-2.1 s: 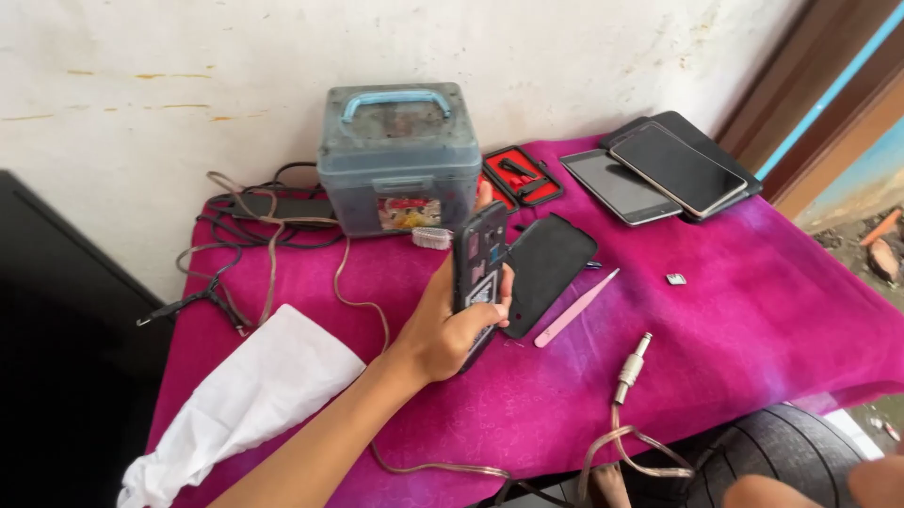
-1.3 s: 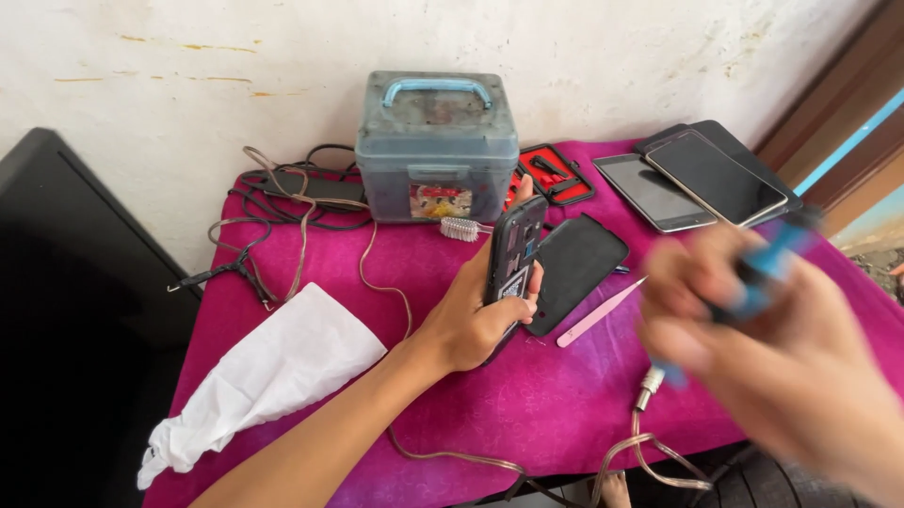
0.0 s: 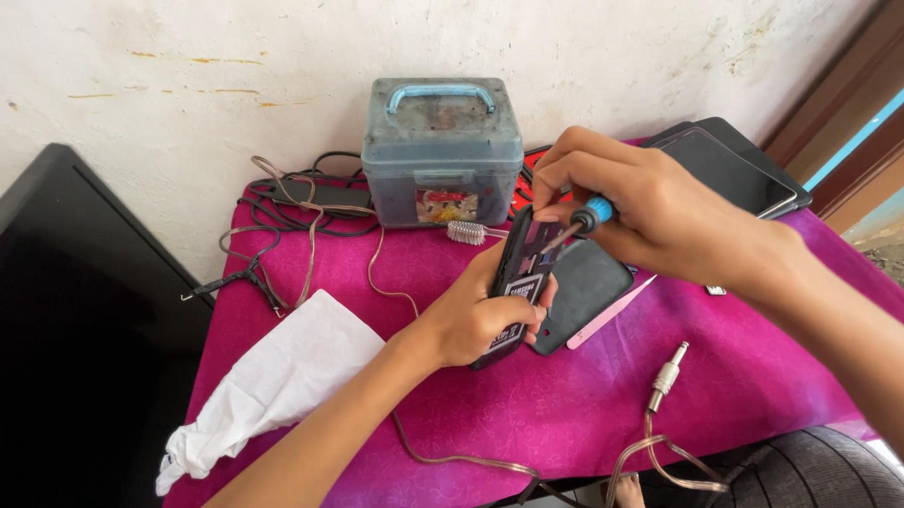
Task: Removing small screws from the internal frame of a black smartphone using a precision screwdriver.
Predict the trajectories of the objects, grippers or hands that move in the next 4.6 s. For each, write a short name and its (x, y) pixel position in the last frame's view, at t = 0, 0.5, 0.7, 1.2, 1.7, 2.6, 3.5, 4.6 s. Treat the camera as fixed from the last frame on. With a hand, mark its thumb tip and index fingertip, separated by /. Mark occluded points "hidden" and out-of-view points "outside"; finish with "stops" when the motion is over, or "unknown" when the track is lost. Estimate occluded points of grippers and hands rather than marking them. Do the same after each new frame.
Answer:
black smartphone with exposed battery: (520, 286) (521, 339) (519, 337) (519, 335) (522, 336) (508, 334) (505, 335) (524, 313)
blue precision screwdriver: (593, 214) (623, 253) (622, 240) (635, 252) (622, 254) (617, 281) (640, 259) (638, 241)
left hand: (539, 310)/(549, 277) (526, 364)/(561, 365) (526, 360)/(562, 366) (531, 353)/(566, 354) (540, 355)/(560, 360) (532, 278)/(570, 351) (531, 281)/(566, 348) (535, 274)/(569, 345)
right hand: (623, 213)/(542, 205) (646, 254)/(585, 260) (616, 256)/(578, 264) (575, 266)/(572, 254) (580, 272)/(572, 259) (609, 271)/(576, 273) (578, 276)/(583, 268) (610, 265)/(610, 249)

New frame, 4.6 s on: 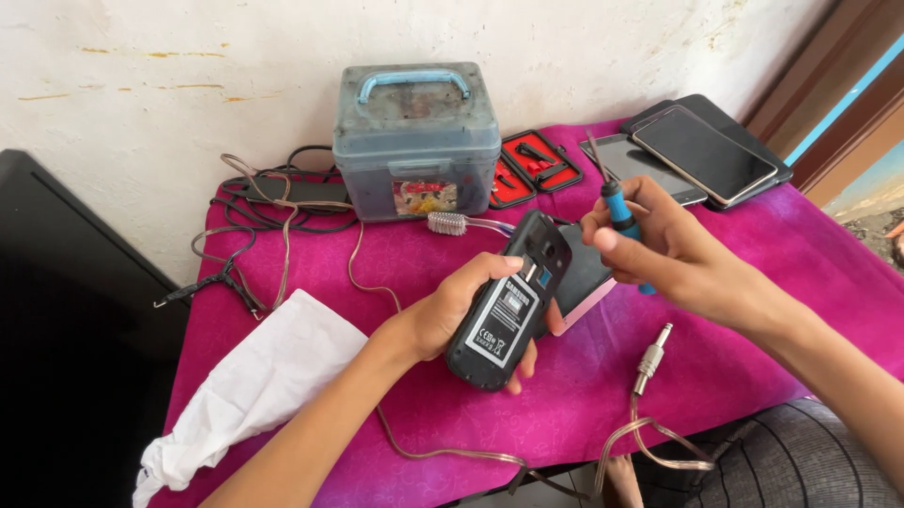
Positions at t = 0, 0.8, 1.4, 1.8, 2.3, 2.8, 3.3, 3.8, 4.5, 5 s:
black smartphone with exposed battery: (510, 299) (523, 242) (517, 243) (502, 245) (484, 233) (490, 241) stops
blue precision screwdriver: (621, 220) (725, 227) (724, 288) (697, 232) (650, 258) (638, 271) stops
left hand: (519, 259)/(556, 329) (533, 276)/(539, 175) (535, 261)/(528, 189) (522, 256)/(511, 179) (501, 244)/(485, 173) (506, 254)/(493, 180) stops
right hand: (594, 246)/(594, 230) (647, 246)/(654, 209) (662, 291)/(655, 259) (748, 202)/(659, 203) (676, 269)/(669, 260) (649, 288)/(651, 260) stops

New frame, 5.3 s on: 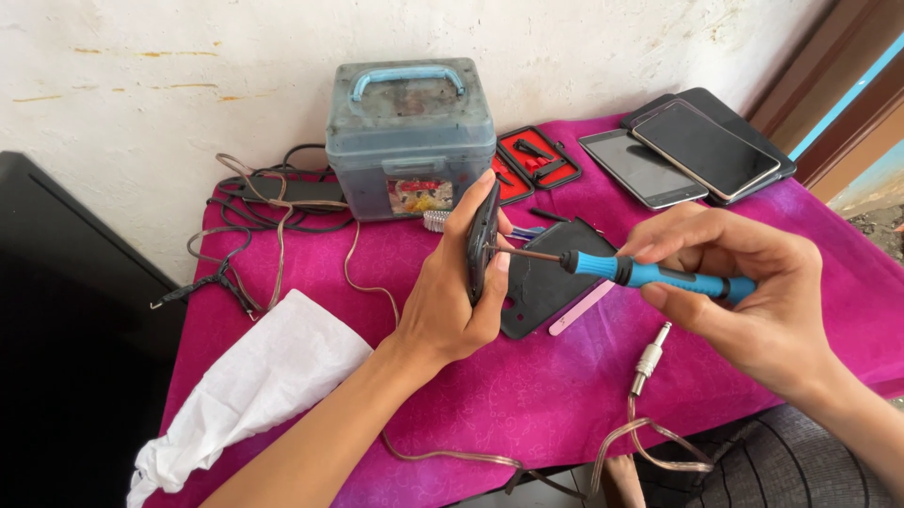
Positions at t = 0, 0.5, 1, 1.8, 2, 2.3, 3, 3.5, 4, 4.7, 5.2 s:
black smartphone with exposed battery: (482, 241) (475, 246) (472, 245) (473, 245) (473, 246) (475, 246) (475, 250) (477, 253) (467, 257) (470, 253) (478, 260)
blue precision screwdriver: (633, 272) (801, 224) (845, 231) (820, 246) (822, 248) (818, 230) (794, 224) (801, 216) (835, 203) (617, 224) (611, 245)
left hand: (501, 254)/(487, 181) (497, 257)/(478, 183) (494, 260)/(472, 185) (496, 262)/(471, 185) (497, 262)/(470, 186) (498, 263)/(474, 186) (499, 267)/(474, 189) (502, 269)/(478, 191) (483, 239)/(457, 167) (499, 254)/(474, 158) (501, 267)/(492, 173)
right hand: (642, 287)/(642, 259) (800, 243)/(820, 217) (867, 224)/(833, 233) (843, 238)/(818, 242) (836, 242)/(811, 236) (784, 231)/(816, 210) (751, 235)/(740, 254) (756, 236)/(762, 245) (790, 195)/(776, 224) (602, 230)/(599, 213) (607, 257)/(602, 223)

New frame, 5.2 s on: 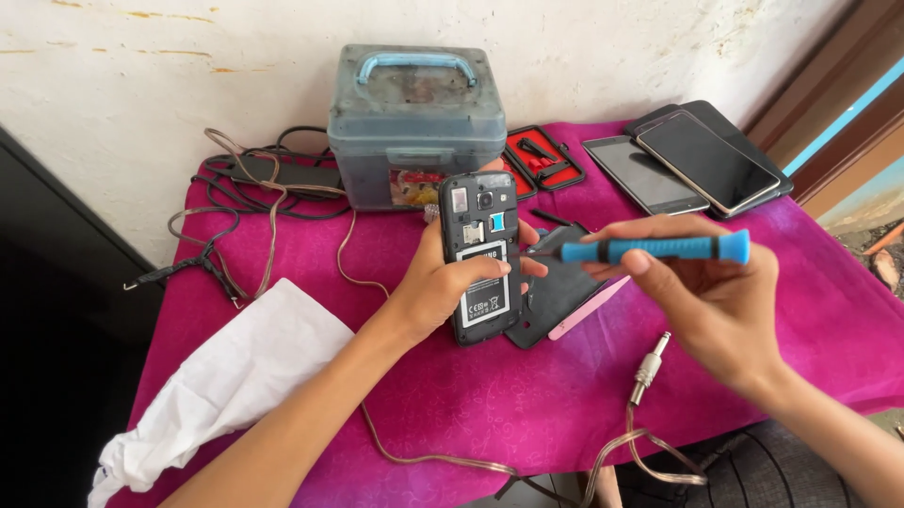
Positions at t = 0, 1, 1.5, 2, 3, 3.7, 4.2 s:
blue precision screwdriver: (621, 250) (581, 270) (571, 270) (570, 256) (561, 278) (557, 270) (551, 280)
left hand: (505, 266)/(500, 168) (508, 271)/(506, 181) (504, 271)/(504, 175) (494, 272)/(489, 165) (491, 270)/(488, 165) stops
right hand: (616, 262)/(613, 226) (590, 283)/(572, 250) (564, 288)/(586, 244) (541, 276)/(544, 252) (559, 315)/(527, 268) (533, 276)/(518, 210) (524, 294)/(511, 249)

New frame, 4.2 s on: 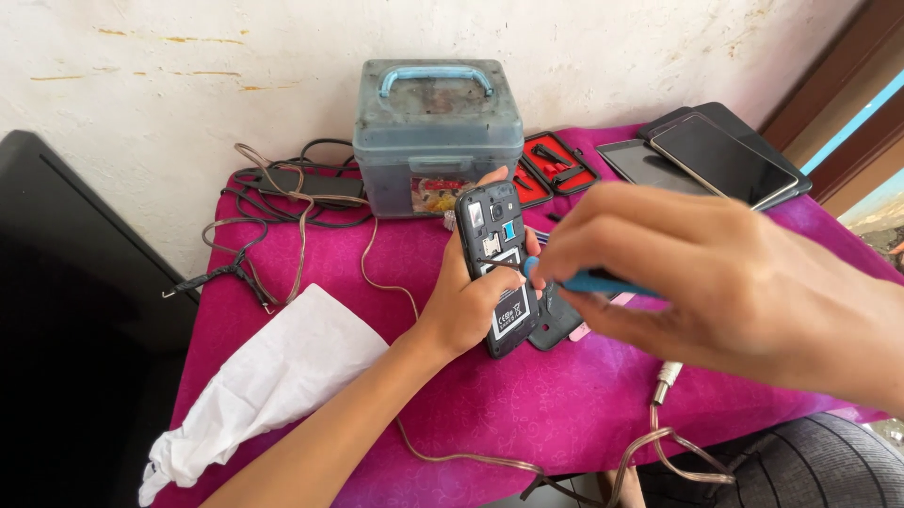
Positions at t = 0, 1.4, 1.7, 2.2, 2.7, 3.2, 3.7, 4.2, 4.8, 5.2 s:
blue precision screwdriver: (586, 279) (590, 258) (590, 246) (618, 232) (827, 185) (854, 253) (838, 253) (844, 246) (863, 237) (830, 221)
right hand: (560, 293)/(547, 250) (564, 305)/(576, 246) (556, 289)/(573, 209) (573, 261)/(579, 220) (813, 175)/(798, 178) (792, 270)/(790, 259) (780, 272)/(809, 245) (767, 271)/(830, 248) (754, 276)/(846, 240) (849, 196)/(802, 226)

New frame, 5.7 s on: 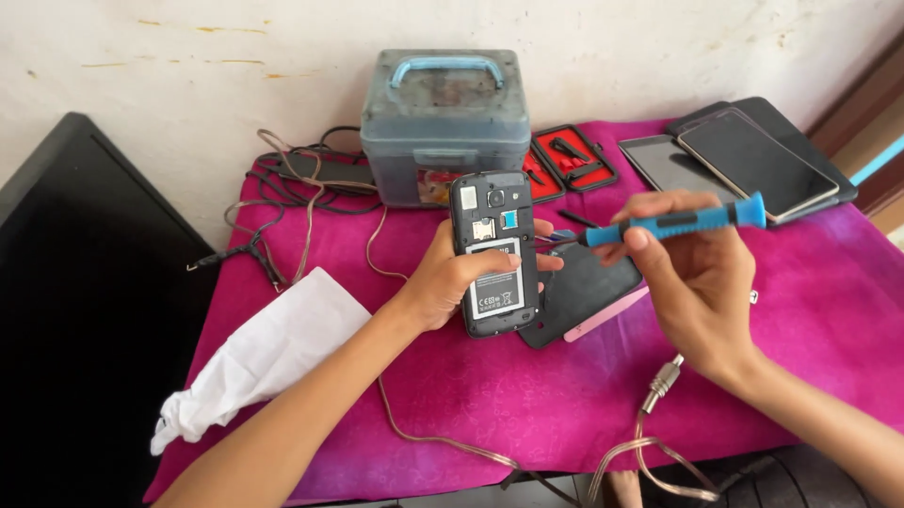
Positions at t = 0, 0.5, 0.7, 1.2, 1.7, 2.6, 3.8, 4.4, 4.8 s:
blue precision screwdriver: (643, 229) (639, 247) (640, 252) (628, 253) (617, 261) (621, 258) (627, 260) (623, 260) (617, 280)
left hand: (516, 260)/(537, 218) (521, 260)/(537, 217) (521, 260)/(537, 219) (520, 261)/(537, 219) (521, 259)/(536, 221) (526, 265)/(545, 235) stops
right hand: (632, 233)/(639, 209) (642, 257)/(651, 236) (641, 260)/(652, 241) (618, 267)/(633, 242) (607, 281)/(601, 260) (605, 276)/(592, 252) (632, 279)/(627, 227) (627, 287)/(646, 245) (620, 316)/(636, 230)

